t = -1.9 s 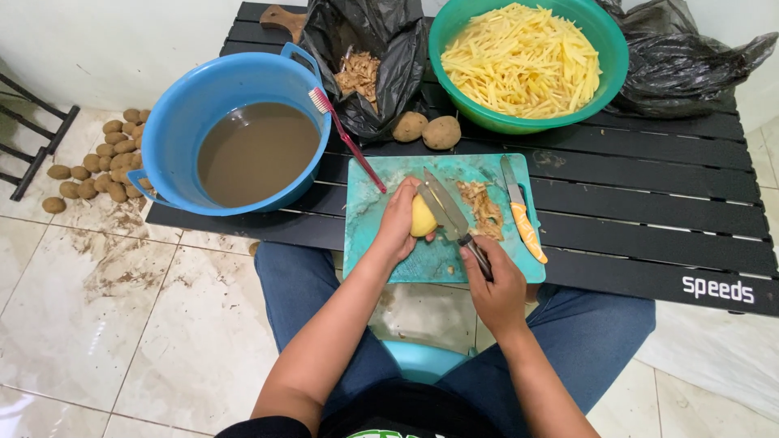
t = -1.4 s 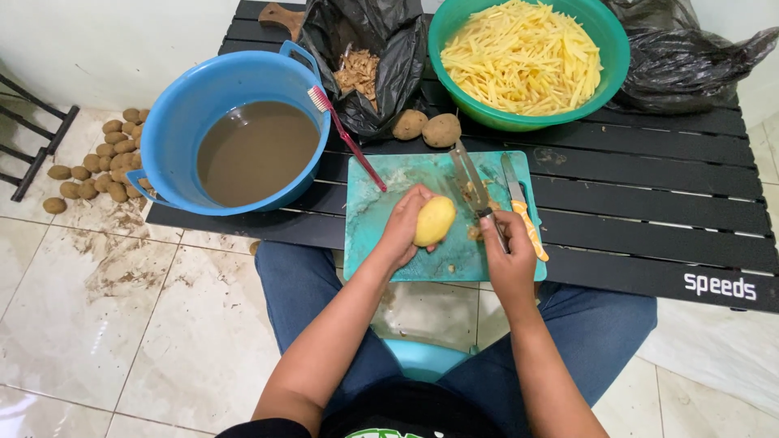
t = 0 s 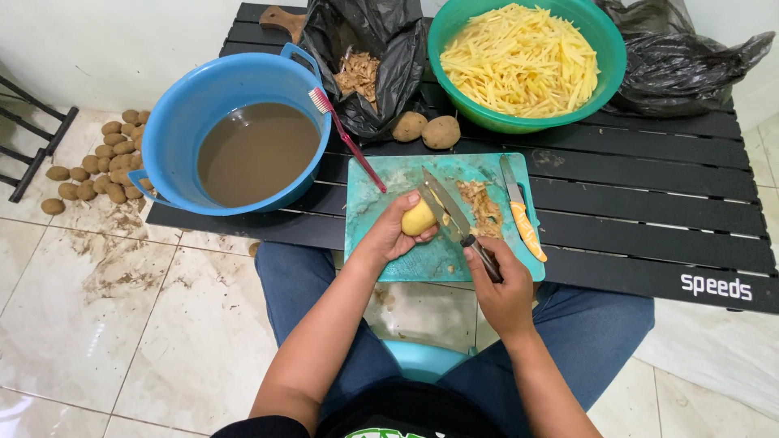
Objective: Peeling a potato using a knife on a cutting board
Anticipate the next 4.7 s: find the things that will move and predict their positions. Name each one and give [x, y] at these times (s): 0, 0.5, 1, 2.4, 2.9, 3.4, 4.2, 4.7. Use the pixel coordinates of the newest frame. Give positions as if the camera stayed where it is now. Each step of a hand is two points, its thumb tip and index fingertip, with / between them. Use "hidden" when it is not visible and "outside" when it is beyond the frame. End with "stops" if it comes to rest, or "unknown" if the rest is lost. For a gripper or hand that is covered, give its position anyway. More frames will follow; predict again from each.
peeled yellow potato: [419, 218] [434, 218] [429, 203] [414, 206] [414, 206] [414, 206] [423, 201] [423, 200]
metal peeler with black and silver handle: [458, 223] [487, 202] [488, 213] [491, 207] [512, 201] [523, 208] [486, 265] [488, 254]
pile of potato peels: [482, 208] [482, 208] [482, 208] [489, 235] [496, 228] [499, 235] [473, 230] [473, 230]
left hand: [419, 197]/[436, 197] [431, 201]/[448, 198] [443, 221]/[429, 185] [478, 205]/[474, 199] [478, 210]/[474, 209] [477, 215]/[482, 216] [435, 210]/[431, 184] [435, 209]/[430, 183]
right hand: [471, 250]/[472, 249] [500, 229]/[501, 225] [494, 250]/[504, 236] [489, 239]/[503, 227] [506, 239]/[524, 228] [517, 245]/[533, 236] [494, 294]/[497, 279] [492, 283]/[497, 275]

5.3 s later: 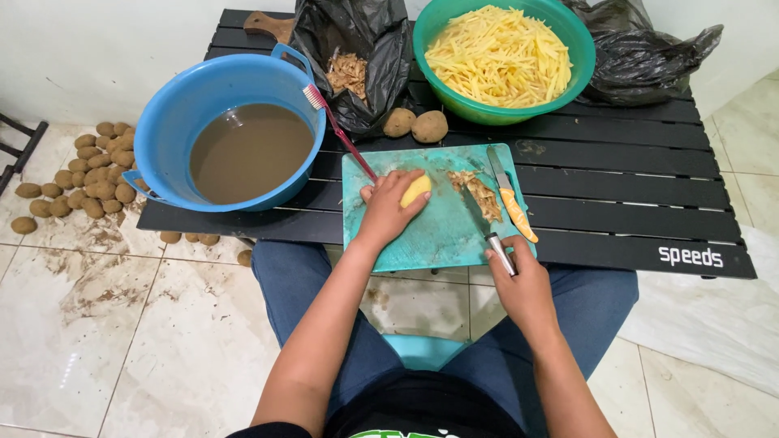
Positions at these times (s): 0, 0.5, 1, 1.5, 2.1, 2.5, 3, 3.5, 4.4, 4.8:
peeled yellow potato: [415, 190] [417, 194] [392, 175] [415, 186] [270, 134] [266, 167] [259, 145] [249, 114] [314, 105] [426, 175]
metal peeler with black and silver handle: [487, 229] [505, 224] [482, 210] [506, 189] [454, 194] [463, 190] [462, 192] [464, 193] [501, 204] [500, 202]
left hand: [429, 199]/[422, 174] [429, 216]/[423, 174] [374, 158]/[412, 172] [416, 181]/[418, 174] [286, 150]/[262, 124] [257, 141]/[246, 124] [275, 152]/[271, 139] [264, 109]/[258, 98] [321, 132]/[334, 100] [431, 191]/[437, 163]
right hand: [490, 257]/[497, 251] [509, 252]/[515, 247] [483, 249]/[494, 234] [502, 224]/[519, 214] [460, 225]/[470, 218] [467, 224]/[476, 217] [465, 224]/[476, 218] [467, 224]/[476, 219] [506, 239]/[516, 228] [508, 235]/[514, 231]

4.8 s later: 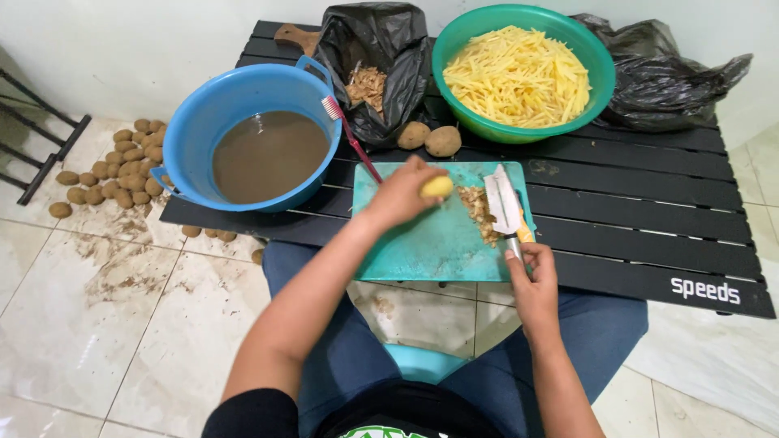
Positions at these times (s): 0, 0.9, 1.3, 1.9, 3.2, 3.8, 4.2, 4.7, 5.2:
metal peeler with black and silver handle: [508, 219] [503, 174] [595, 199] [578, 212] [585, 225] stops
orange-handled knife: [525, 229] [525, 229] [525, 229] [525, 229] [542, 202] [546, 198] stops
pile of potato peels: [478, 212] [478, 212] [478, 212] [478, 212] [486, 204] [381, 85] stops
left hand: [439, 203]/[447, 176] [432, 208]/[432, 176] [430, 205]/[428, 173] [431, 198]/[428, 175] [493, 200]/[494, 189] [406, 15]/outside [395, 8]/[382, 18] [372, 26]/[372, 38] [362, 68]/[377, 47]
right hand: [514, 253]/[521, 249] [505, 193]/[511, 185] [587, 227]/[605, 225] [547, 238]/[564, 230] [532, 238]/[542, 223] stops

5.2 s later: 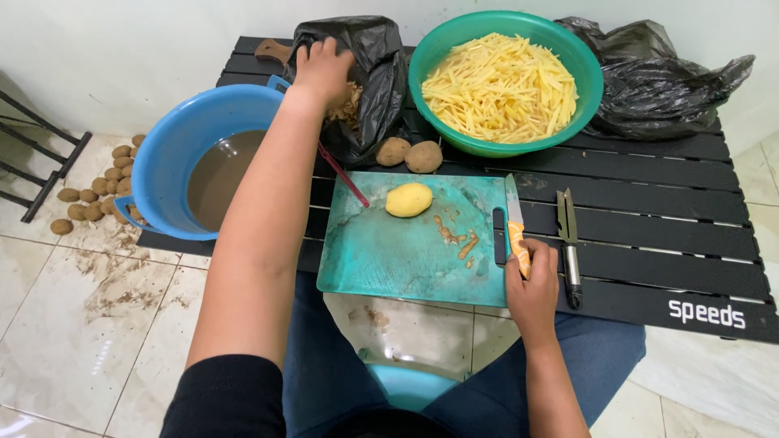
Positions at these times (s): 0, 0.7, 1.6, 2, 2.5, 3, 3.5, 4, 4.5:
small bunch of potato peel scraps: [458, 238] [458, 238] [465, 243] hidden hidden hidden [461, 254] [463, 252] [460, 218]
left hand: [334, 83]/[350, 60] [336, 81]/[334, 68] [473, 251]/[458, 204] [473, 274]/[481, 254] [469, 247]/[474, 238] [466, 242]/[467, 234] [450, 248]/[458, 234] [460, 252]/[447, 240] [454, 225]/[444, 219]

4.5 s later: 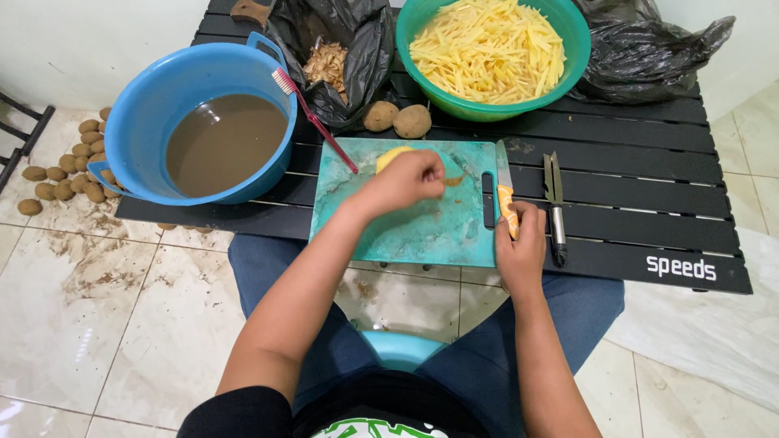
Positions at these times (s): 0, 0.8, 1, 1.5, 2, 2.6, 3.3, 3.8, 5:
left hand: [445, 189]/[434, 183] [332, 36]/[310, 7] outside [341, 12]/outside [302, 47]/[311, 23] [428, 188]/[427, 177] [436, 214]/[432, 207] [438, 221]/[433, 212] [411, 100]/[408, 99]

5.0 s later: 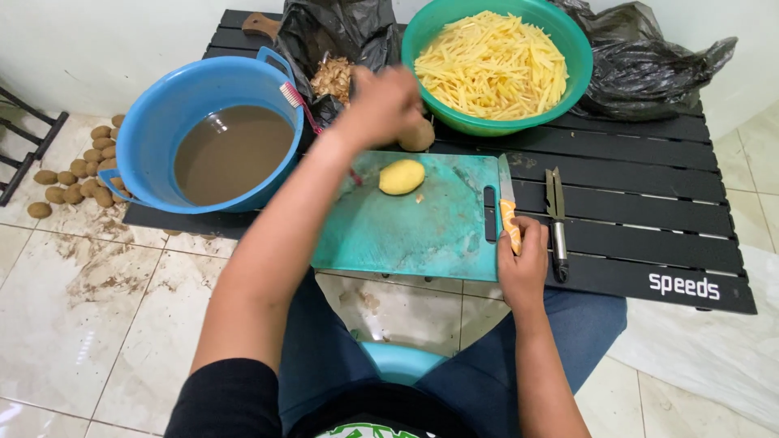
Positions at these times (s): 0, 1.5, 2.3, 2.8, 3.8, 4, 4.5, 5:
peeled yellow potato: [402, 176] [402, 176] [402, 176] [418, 169] [412, 221] [411, 218] stops
orange-handled knife: [508, 204] [505, 204] [506, 204] [516, 204] [498, 213] [472, 219] [440, 215] [449, 225]
left hand: [414, 113]/[411, 112] [421, 197]/[422, 193] [368, 87]/[364, 66] [429, 188]/[429, 157] [412, 215]/[408, 195] [411, 210]/[411, 190] [418, 236]/[405, 194] [348, 196]/[330, 171]
right hand: [507, 234]/[514, 223] [504, 235]/[514, 223] [506, 234]/[513, 223] [521, 234]/[527, 223] [500, 238]/[508, 227] [478, 245]/[483, 233] [448, 237]/[449, 218] [460, 245]/[459, 229]

